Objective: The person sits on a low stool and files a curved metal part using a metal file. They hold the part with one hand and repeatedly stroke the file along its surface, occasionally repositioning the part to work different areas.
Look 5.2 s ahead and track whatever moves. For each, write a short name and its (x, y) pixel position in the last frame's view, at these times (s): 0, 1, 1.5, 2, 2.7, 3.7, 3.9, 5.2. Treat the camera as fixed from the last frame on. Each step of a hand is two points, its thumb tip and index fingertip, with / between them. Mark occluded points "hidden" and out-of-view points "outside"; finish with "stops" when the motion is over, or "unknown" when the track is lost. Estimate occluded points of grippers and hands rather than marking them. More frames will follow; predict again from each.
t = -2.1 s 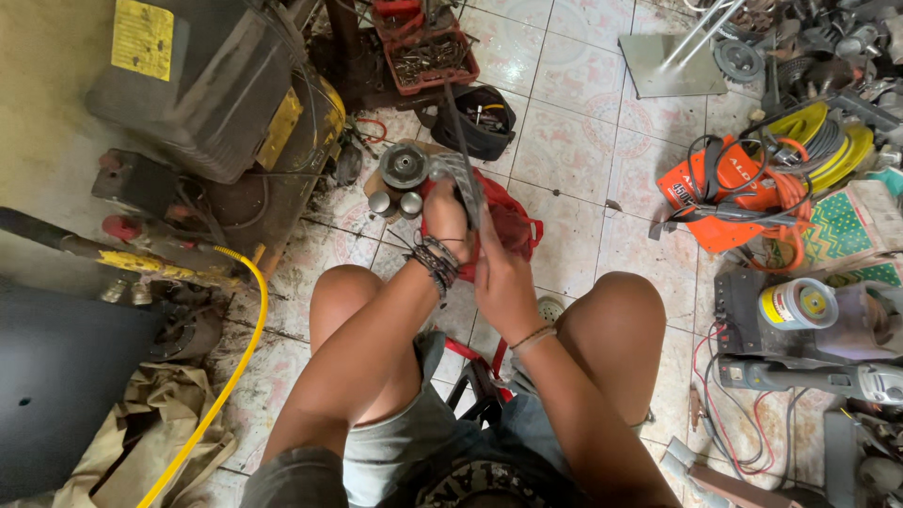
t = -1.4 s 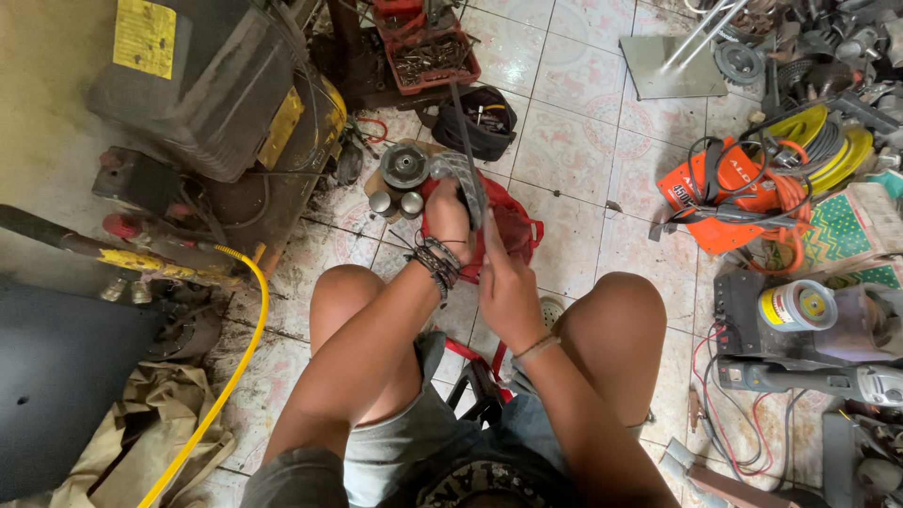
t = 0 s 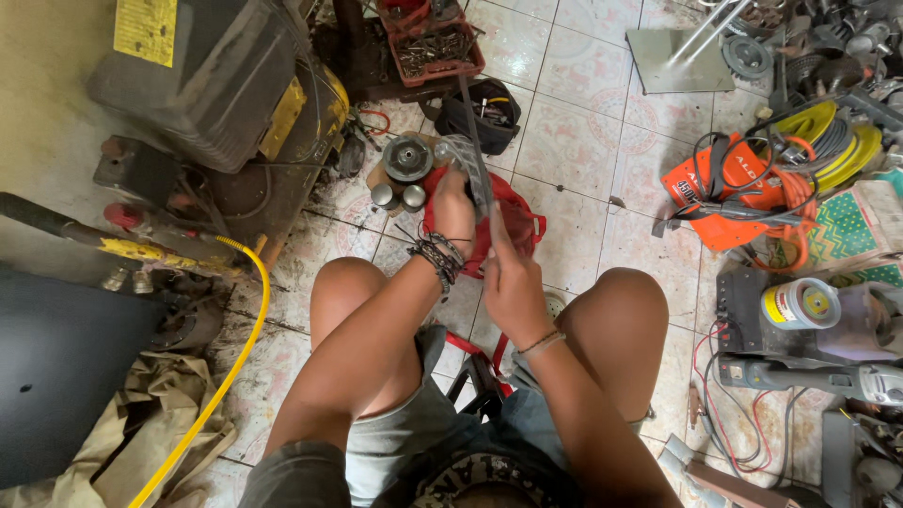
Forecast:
long metal file: (477, 148) (482, 150) (485, 149) (490, 143) (486, 130) (488, 131) (496, 125) (491, 141)
curved finned metal part: (466, 161) (470, 165) (473, 164) (480, 164) (476, 162) (480, 159) (488, 163) (481, 155)
left hand: (468, 179)/(477, 176) (476, 180)/(481, 175) (476, 182)/(484, 174) (482, 185)/(493, 173) (480, 184)/(487, 182) (483, 185)/(491, 170) (492, 196)/(504, 186) (477, 188)/(489, 172)
right hand: (499, 264)/(493, 216) (504, 267)/(502, 219) (505, 263)/(501, 215) (509, 257)/(506, 208) (506, 252)/(501, 201) (510, 253)/(505, 202) (513, 245)/(511, 193) (520, 266)/(516, 217)

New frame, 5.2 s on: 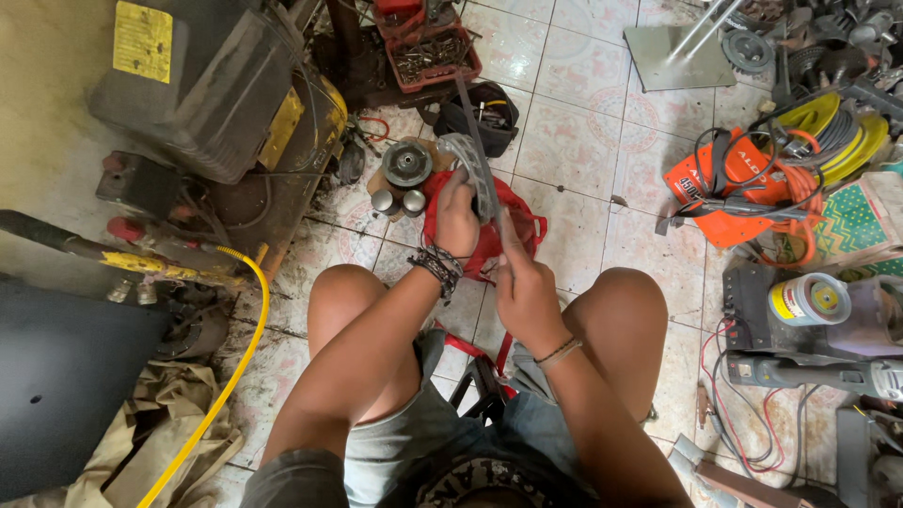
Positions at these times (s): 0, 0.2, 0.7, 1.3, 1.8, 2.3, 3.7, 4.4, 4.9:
long metal file: (478, 147) (492, 125) (489, 131) (469, 140) (464, 149) (453, 157) (456, 153) (453, 161) (455, 161)
curved finned metal part: (471, 161) (485, 169) (484, 172) (467, 165) (461, 163) (449, 167) (453, 173) (453, 181) (455, 181)
left hand: (468, 194)/(480, 177) (492, 205)/(509, 187) (491, 203)/(502, 191) (471, 187)/(477, 183) (460, 185)/(468, 181) (448, 181)/(461, 185) (457, 186)/(475, 193) stops
right hand: (512, 271)/(506, 221) (514, 240)/(509, 192) (512, 242)/(505, 193) (500, 258)/(491, 206) (497, 265)/(488, 213) (492, 277)/(480, 226) (491, 267)/(479, 216) (488, 277)/(476, 227) (489, 278)/(478, 229)

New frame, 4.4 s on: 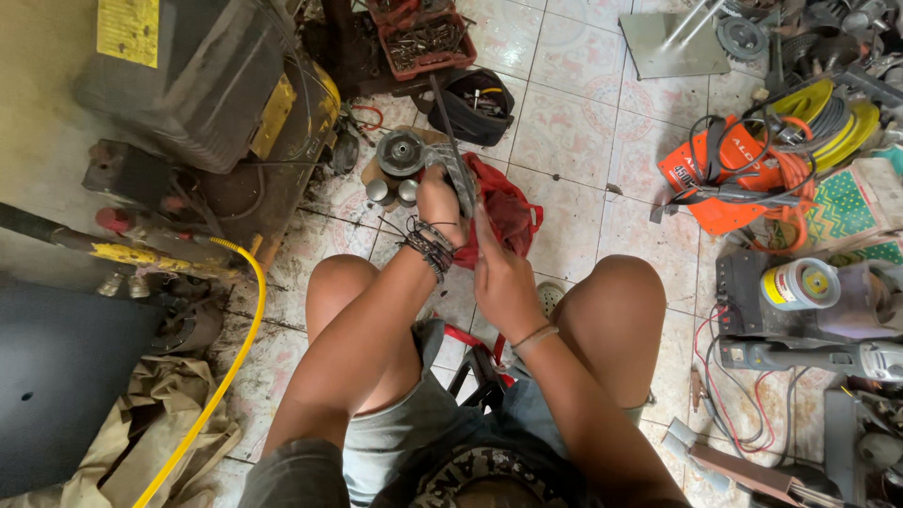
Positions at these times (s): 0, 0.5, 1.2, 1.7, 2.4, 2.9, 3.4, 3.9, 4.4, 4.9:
right hand: (490, 263)/(479, 213) (491, 265)/(480, 215) (490, 245)/(484, 197) (491, 249)/(486, 198) (494, 271)/(487, 223) (493, 267)/(485, 219) stops

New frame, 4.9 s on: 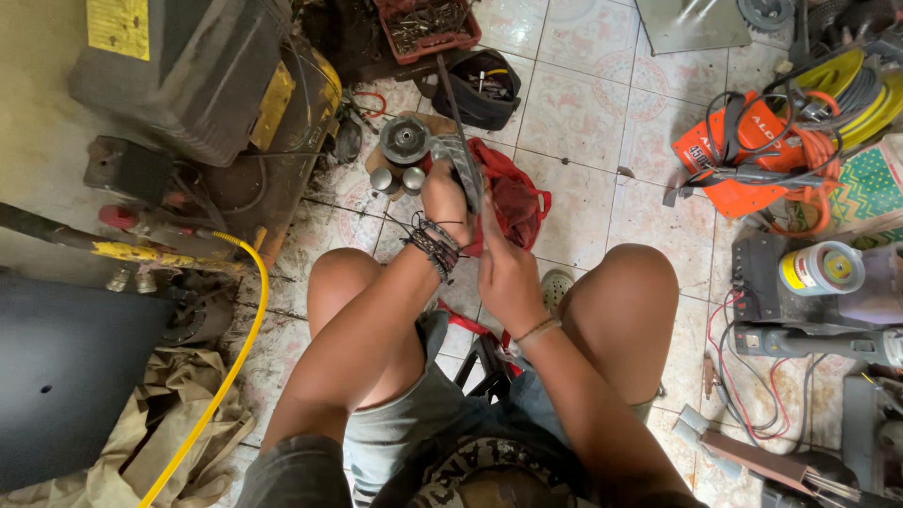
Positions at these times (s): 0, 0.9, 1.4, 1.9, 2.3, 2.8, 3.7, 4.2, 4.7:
long metal file: (460, 130) (461, 140) (461, 129) (469, 124) (463, 136) (471, 130) (473, 147) (478, 143) (477, 136)

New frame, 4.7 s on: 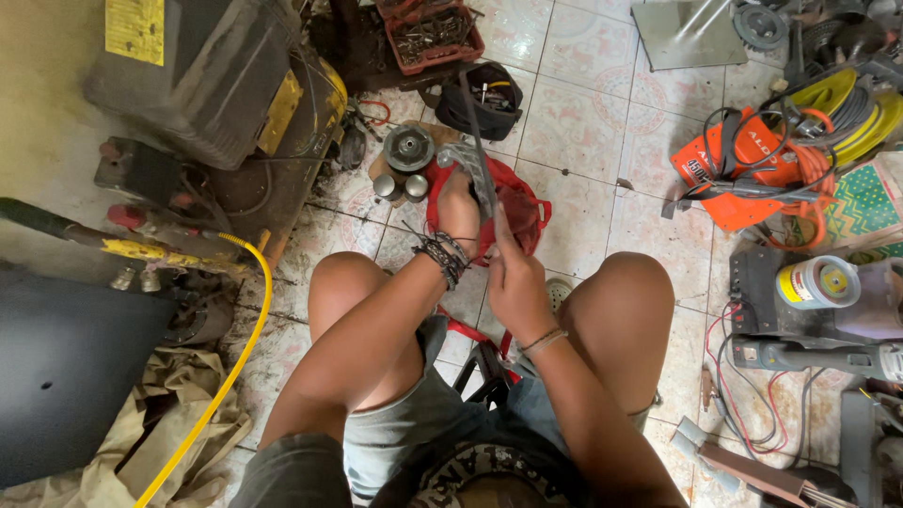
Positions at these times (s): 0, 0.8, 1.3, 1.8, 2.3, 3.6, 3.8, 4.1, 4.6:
long metal file: (478, 144) (480, 145) (491, 142) (503, 89) (496, 49) (505, 60) (481, 66) (489, 54) (491, 61)
curved finned metal part: (470, 167) (470, 166) (480, 156) (490, 113) (481, 71) (488, 95) (470, 88) (478, 91) (481, 92)
left hand: (474, 178)/(483, 179) (472, 180)/(482, 183) (474, 167)/(489, 168) (487, 130)/(495, 133) (478, 98)/(488, 101) (488, 128)/(495, 123) (469, 118)/(475, 114) (478, 124)/(487, 124) (482, 124)/(489, 126)
right hand: (502, 266)/(496, 215) (507, 261)/(499, 213) (515, 255)/(509, 204) (529, 212)/(524, 161) (524, 163)/(519, 120) (519, 163)/(520, 119) (511, 180)/(507, 142) (518, 172)/(515, 132) (517, 180)/(514, 143)

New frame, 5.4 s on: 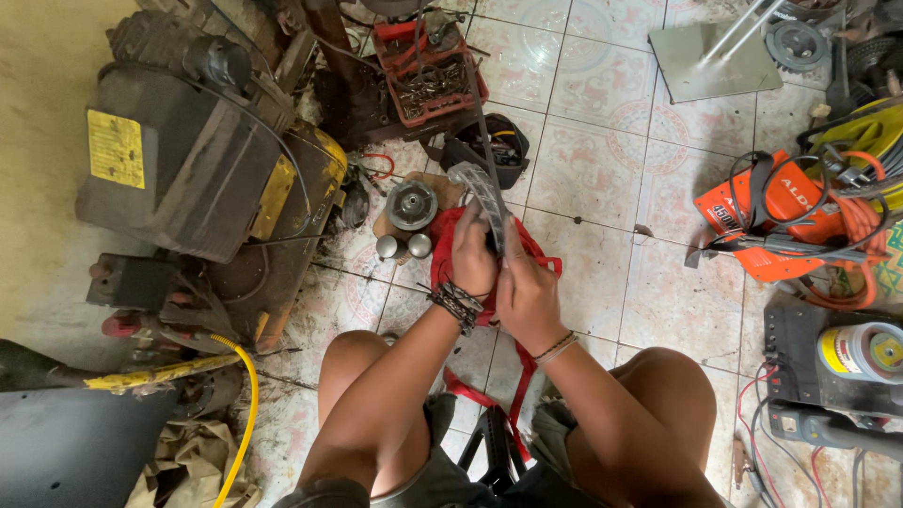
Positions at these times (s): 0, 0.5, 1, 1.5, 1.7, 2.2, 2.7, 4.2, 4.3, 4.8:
long metal file: (490, 152) (483, 150) (479, 151) (484, 150) (468, 173) (468, 167) (469, 164) (465, 167) (464, 172) (469, 166)
curved finned metal part: (481, 192) (481, 195) (476, 193) (480, 196) (461, 189) (463, 190) stops
left hand: (486, 231)/(493, 222) (488, 230)/(495, 221) (480, 231)/(487, 217) (489, 230)/(501, 228) (461, 223)/(470, 212) (470, 222)/(474, 215) (472, 226)/(476, 220) (467, 223)/(470, 216) (467, 224)/(469, 216) (477, 219)/(485, 212)
right hand: (513, 273)/(507, 230) (515, 272)/(509, 230) (511, 271)/(504, 230) (513, 268)/(506, 224) (509, 291)/(498, 250) (509, 283)/(497, 236) (510, 283)/(497, 239) (506, 282)/(492, 237) (509, 293)/(496, 252) (512, 285)/(503, 243)

